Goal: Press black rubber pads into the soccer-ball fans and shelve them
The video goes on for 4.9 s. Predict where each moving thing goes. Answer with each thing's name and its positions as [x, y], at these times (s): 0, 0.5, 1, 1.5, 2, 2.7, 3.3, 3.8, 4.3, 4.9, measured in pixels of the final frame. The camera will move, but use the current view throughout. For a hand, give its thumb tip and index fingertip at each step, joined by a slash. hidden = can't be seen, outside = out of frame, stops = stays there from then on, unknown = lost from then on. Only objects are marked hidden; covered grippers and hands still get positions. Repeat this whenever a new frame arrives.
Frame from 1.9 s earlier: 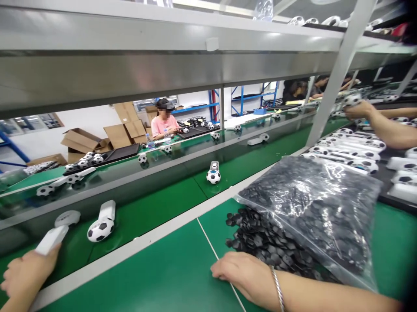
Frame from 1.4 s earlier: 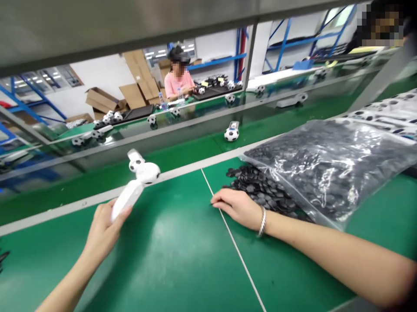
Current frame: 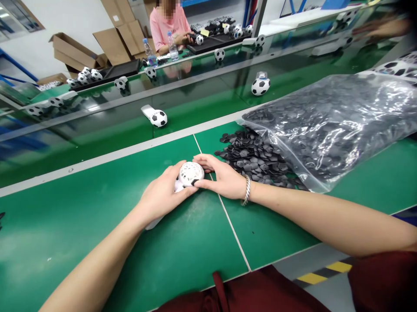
black rubber pad: [195, 182] [198, 188] [195, 191] [185, 187] [181, 185] [179, 184] [179, 183] [181, 185] hidden hidden
black rubber pad: hidden hidden hidden hidden [199, 176] [197, 180] [196, 179] [196, 181] [193, 187] [191, 192]
left hand: [196, 186]/[188, 163] [198, 196]/[192, 165] [193, 192]/[192, 166] [178, 182]/[192, 162] [198, 191]/[189, 159] [198, 184]/[190, 162] [198, 183]/[191, 162] [203, 188]/[192, 163] [202, 189]/[195, 168] [204, 192]/[195, 169]
right hand: [195, 185]/[193, 162] [206, 156]/[206, 149] [217, 152]/[218, 151] [218, 151]/[211, 150] [202, 176]/[201, 176] [198, 180]/[198, 165] [195, 182]/[193, 165] [196, 176]/[194, 164] [220, 151]/[220, 153] [218, 163]/[220, 163]

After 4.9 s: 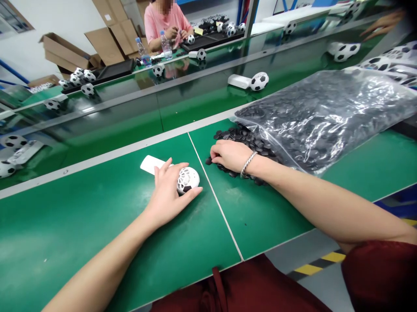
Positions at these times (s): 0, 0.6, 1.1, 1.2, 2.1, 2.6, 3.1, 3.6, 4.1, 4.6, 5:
white soccer-ball handheld fan: [177, 175] [181, 170] [184, 167] [183, 168] [182, 166] [188, 167] [188, 167] [188, 166] [189, 165] [188, 165] [191, 168]
black rubber pad: [186, 189] [179, 192] [177, 190] [176, 190] [178, 189] [179, 189] hidden hidden hidden hidden hidden
black rubber pad: hidden [207, 161] [196, 172] [194, 177] [191, 183] [193, 186] [184, 188] [176, 187] stops
left hand: [198, 188]/[189, 167] [191, 194]/[195, 172] [190, 194]/[195, 169] [191, 194]/[194, 169] [197, 187]/[195, 171] [201, 189]/[196, 171] [191, 190]/[186, 171] [187, 186]/[184, 167] [185, 185]/[183, 166] [185, 186]/[183, 165] [186, 190]/[187, 167]
right hand: [212, 160]/[214, 160] [207, 165]/[205, 162] [199, 171]/[195, 172] [198, 177]/[194, 178] [192, 185]/[196, 181] [217, 152]/[220, 146] [221, 151]/[223, 151] [221, 148]/[221, 150] [216, 153]/[217, 154] [215, 156]/[212, 157] [198, 175]/[197, 174]

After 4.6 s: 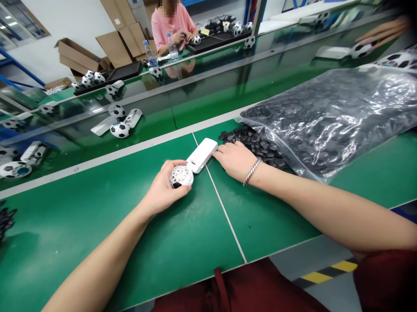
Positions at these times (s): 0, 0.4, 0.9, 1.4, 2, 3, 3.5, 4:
white soccer-ball handheld fan: [192, 165] [195, 167] [197, 169] [198, 170] [177, 164] [125, 124] [136, 114] [136, 114]
white soccer-ball handheld fan: [23, 164] [23, 164] [23, 164] [23, 164] [23, 164] [23, 164] [23, 164] [100, 131]
black rubber pad: hidden [199, 176] [195, 186] [195, 186] hidden hidden hidden hidden
left hand: [189, 185]/[188, 165] [190, 190]/[191, 167] [196, 191]/[194, 169] [194, 188]/[195, 173] [177, 182]/[170, 164] [135, 135]/[125, 124] unknown
right hand: [219, 157]/[216, 157] [202, 175]/[201, 174] [197, 186]/[198, 184] [195, 186]/[200, 185] [196, 179]/[199, 176] [200, 183]/[201, 187] [198, 184]/[200, 186] [200, 183]/[203, 188]

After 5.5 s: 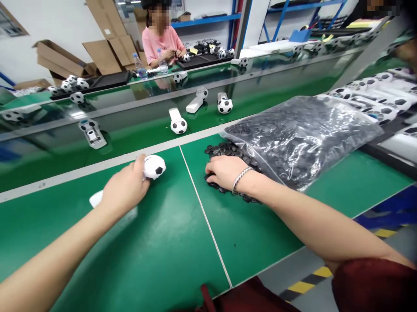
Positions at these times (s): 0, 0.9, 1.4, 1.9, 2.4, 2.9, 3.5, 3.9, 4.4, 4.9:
white soccer-ball handheld fan: [140, 177] [167, 195] [165, 196] [163, 196] [165, 195] [166, 194] [160, 193] [163, 191] stops
black rubber pad: hidden [191, 180] [180, 198] [178, 197] [178, 196] [179, 195] [168, 200] stops
left hand: [146, 175]/[143, 157] [183, 199]/[175, 167] [184, 204]/[176, 170] [181, 200]/[176, 172] [181, 199]/[176, 172] [181, 198]/[177, 173] [158, 198]/[177, 175] [158, 198]/[177, 177] [171, 203]/[177, 173] [186, 206]/[177, 174]
right hand: [208, 178]/[211, 177] [194, 181]/[191, 182] [182, 198]/[181, 198] [179, 198]/[176, 173] [179, 196]/[175, 176] [179, 196]/[175, 178] [208, 168]/[208, 169] [204, 174]/[201, 175] [201, 171]/[199, 174] [188, 192]/[186, 192]

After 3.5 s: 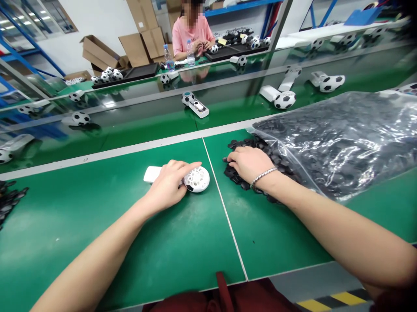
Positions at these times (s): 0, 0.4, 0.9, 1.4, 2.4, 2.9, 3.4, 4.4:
white soccer-ball handheld fan: [185, 179] [187, 178] [187, 178] [188, 177] [187, 177] [187, 177] [188, 173] [193, 171]
black rubber pad: hidden hidden hidden [209, 180] [203, 184] [198, 190] [191, 191] [186, 193]
left hand: [181, 184]/[200, 165] [181, 184]/[200, 167] [192, 190]/[200, 163] [207, 195]/[200, 164] [206, 187]/[201, 167] [206, 195]/[205, 172] [205, 195]/[203, 167] [199, 198]/[205, 173]
right hand: [231, 162]/[230, 163] [226, 167]/[223, 168] [224, 164]/[220, 167] [211, 181]/[209, 182] [205, 186]/[202, 166] [227, 151]/[227, 149] [223, 168]/[222, 169] [207, 188]/[208, 186]

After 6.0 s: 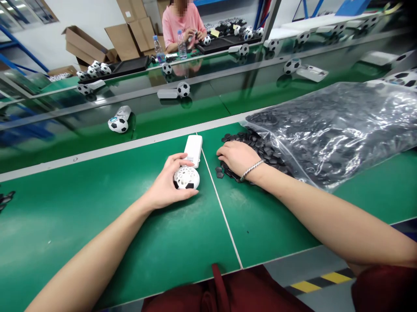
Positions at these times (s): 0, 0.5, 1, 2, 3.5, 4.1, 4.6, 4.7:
black rubber pad: [190, 185] [184, 183] [179, 182] [176, 184] [182, 187] [175, 181] stops
black rubber pad: hidden hidden [214, 153] [198, 171] [196, 182] [189, 177] [188, 175] [188, 173]
left hand: [197, 192]/[194, 167] [192, 187]/[190, 163] [192, 186]/[189, 161] [188, 188]/[191, 164] [198, 185]/[194, 168] [187, 167]/[183, 159] [186, 189]/[186, 156] [187, 191]/[184, 151]
right hand: [220, 157]/[219, 157] [227, 157]/[226, 157] [218, 157]/[212, 155] [201, 173]/[196, 170] [195, 181]/[200, 179] [202, 170]/[201, 157] [207, 166]/[202, 150] [207, 166]/[202, 150]

